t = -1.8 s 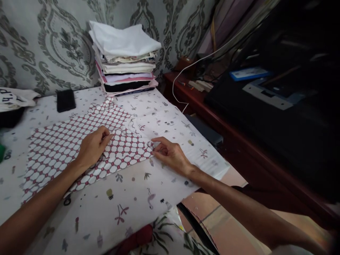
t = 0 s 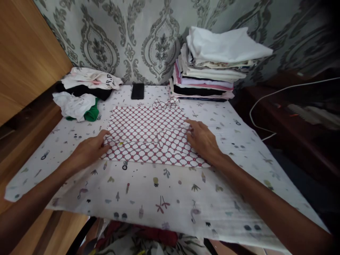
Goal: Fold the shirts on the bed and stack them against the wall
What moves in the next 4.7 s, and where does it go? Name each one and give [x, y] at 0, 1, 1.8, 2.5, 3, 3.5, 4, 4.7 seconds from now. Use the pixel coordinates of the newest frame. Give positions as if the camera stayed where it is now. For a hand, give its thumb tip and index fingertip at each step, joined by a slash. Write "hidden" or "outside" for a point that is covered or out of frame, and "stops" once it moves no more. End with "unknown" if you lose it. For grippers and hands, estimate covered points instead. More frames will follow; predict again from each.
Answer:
left hand: [110, 143]/[110, 135] [120, 156]/[129, 141] [198, 157]/[206, 153] [196, 163]/[203, 161] [197, 166]/[204, 163] [133, 115]/[135, 109] [120, 106]/[118, 108] [108, 125]/[111, 126]
right hand: [189, 132]/[185, 121] [215, 140]/[204, 134] [209, 171]/[210, 168] [212, 165]/[221, 172] [209, 154]/[208, 158] [187, 109]/[190, 111] [174, 88]/[177, 87] [184, 136]/[185, 141]

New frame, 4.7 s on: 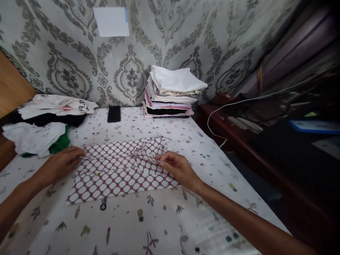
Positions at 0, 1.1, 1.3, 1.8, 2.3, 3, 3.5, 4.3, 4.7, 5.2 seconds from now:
white shirt with red lattice pattern: [123, 167] [130, 164] [130, 165] [128, 165] [127, 165] [129, 166] stops
left hand: [80, 157]/[84, 156] [155, 170]/[152, 173] [154, 149]/[155, 152] [155, 155]/[158, 146] [163, 149]/[167, 142] [167, 152]/[170, 144] [164, 138]/[161, 139] [162, 138]/[165, 136] [162, 139]/[164, 131] [162, 139]/[163, 128]
right hand: [158, 161]/[161, 163] [165, 137]/[164, 136] [165, 138]/[165, 136] [168, 136]/[166, 135] [166, 139]/[163, 134] [165, 135]/[163, 135] [166, 137]/[163, 136] [169, 130]/[169, 128] [177, 121]/[170, 121] [179, 121]/[171, 123]

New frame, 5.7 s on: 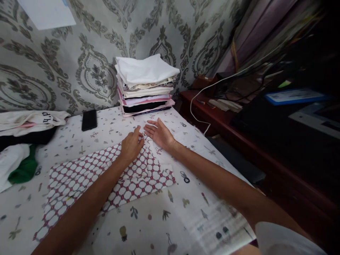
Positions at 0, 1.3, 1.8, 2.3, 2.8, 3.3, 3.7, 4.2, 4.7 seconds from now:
left hand: [141, 139]/[141, 127] [85, 176]/[84, 159] [67, 174]/[74, 172] [103, 178]/[104, 166] [70, 188]/[70, 174] [48, 171]/[50, 156] [58, 194]/[59, 196] [65, 191]/[66, 190] [124, 181]/[131, 179]
right hand: [159, 117]/[149, 121] [121, 152]/[120, 142] [80, 174]/[80, 171] [74, 163]/[73, 167] [75, 172]/[78, 175] [76, 166]/[76, 168] [106, 168]/[101, 161] [138, 143]/[136, 145] [143, 135]/[144, 140]

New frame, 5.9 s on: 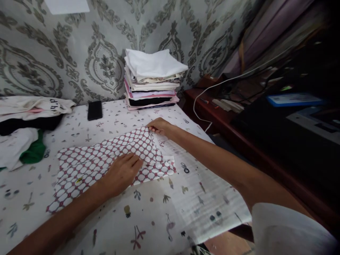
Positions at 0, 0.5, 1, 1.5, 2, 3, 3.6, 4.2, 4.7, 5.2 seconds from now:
left hand: [137, 165]/[142, 165] [61, 150]/[61, 153] [78, 167]/[83, 170] [100, 164]/[101, 167] [80, 169]/[78, 163] [74, 169]/[68, 155] [83, 194]/[81, 170] [144, 151]/[141, 134] [134, 142]/[135, 133] [111, 168]/[115, 165]
right hand: [149, 127]/[149, 126] [127, 138]/[124, 140] [87, 162]/[89, 162] [83, 156]/[82, 159] [119, 141]/[113, 141] [132, 146]/[131, 134] [148, 154]/[143, 144] [164, 152]/[163, 145] [155, 149]/[158, 147] [165, 158]/[164, 158]

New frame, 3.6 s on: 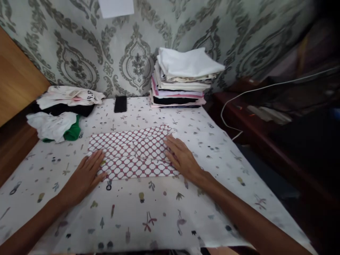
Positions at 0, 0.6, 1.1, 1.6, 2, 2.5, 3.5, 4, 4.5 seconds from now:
left hand: [107, 174]/[107, 153] [164, 147]/[163, 130] [156, 137]/[157, 129] [134, 156]/[136, 155] [99, 156]/[99, 155] [103, 164]/[98, 163] [95, 158]/[97, 157] unknown
right hand: [168, 151]/[163, 141] [183, 152]/[183, 146] [175, 148]/[177, 146] [185, 158]/[183, 158] [175, 164]/[173, 160] [153, 155]/[149, 146] [160, 158]/[155, 148] [161, 158]/[155, 149] [142, 181]/[141, 179]

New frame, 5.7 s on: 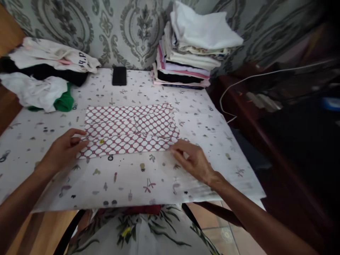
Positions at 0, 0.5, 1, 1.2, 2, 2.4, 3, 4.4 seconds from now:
white shirt with red lattice pattern: [132, 130] [134, 131] [135, 131] [135, 130] [135, 131] [134, 130] [140, 131] [136, 131]
left hand: [90, 141]/[87, 136] [95, 145]/[90, 138] [95, 145]/[91, 138] [95, 147]/[90, 139] [90, 141]/[88, 130] [105, 160]/[105, 137] [126, 137]/[127, 122] [102, 132]/[100, 119]
right hand: [172, 150]/[171, 155] [184, 142]/[186, 144] [179, 144]/[186, 151] [181, 144]/[189, 153] [186, 140]/[186, 133] [169, 156]/[168, 136] [152, 117]/[154, 108] [183, 108]/[178, 105]

